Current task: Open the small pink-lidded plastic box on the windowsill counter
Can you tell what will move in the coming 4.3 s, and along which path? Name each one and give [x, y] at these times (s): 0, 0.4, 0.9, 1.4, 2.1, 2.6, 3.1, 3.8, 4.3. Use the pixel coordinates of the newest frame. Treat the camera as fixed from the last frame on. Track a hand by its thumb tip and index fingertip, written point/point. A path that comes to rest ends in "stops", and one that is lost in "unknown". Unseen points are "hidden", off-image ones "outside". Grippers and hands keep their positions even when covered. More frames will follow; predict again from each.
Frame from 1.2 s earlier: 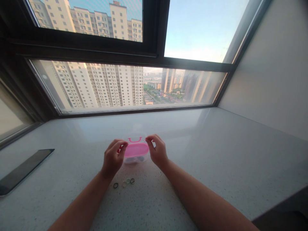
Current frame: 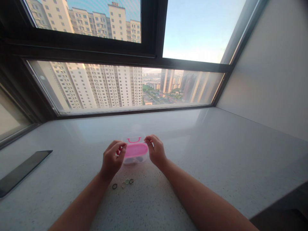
thin pale elastic hair tie: [136, 142] [136, 142] [136, 143] [135, 143] [135, 145] [136, 146] [137, 148] [135, 148] [136, 151]
left hand: [125, 147]/[127, 147] [125, 147]/[127, 147] [125, 147]/[126, 148] [125, 148]/[126, 148] [126, 149]/[128, 148] [129, 150]/[132, 149] [135, 154]/[137, 152] [134, 153]/[136, 153] [134, 154]/[135, 154]
right hand: [147, 140]/[145, 143] [147, 141]/[145, 144] [147, 141]/[145, 143] [147, 142]/[146, 144] [145, 143]/[144, 146] [143, 145]/[142, 147] [140, 147]/[138, 149] [138, 150]/[132, 147] [139, 152]/[136, 152]

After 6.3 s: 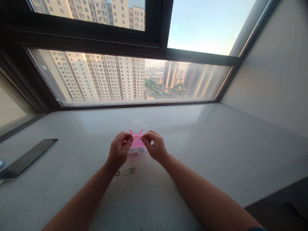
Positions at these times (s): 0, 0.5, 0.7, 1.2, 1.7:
left hand: [133, 139]/[133, 141] [129, 138]/[131, 139] [130, 138]/[130, 140] [135, 142]/[135, 144] [138, 146]/[139, 147]

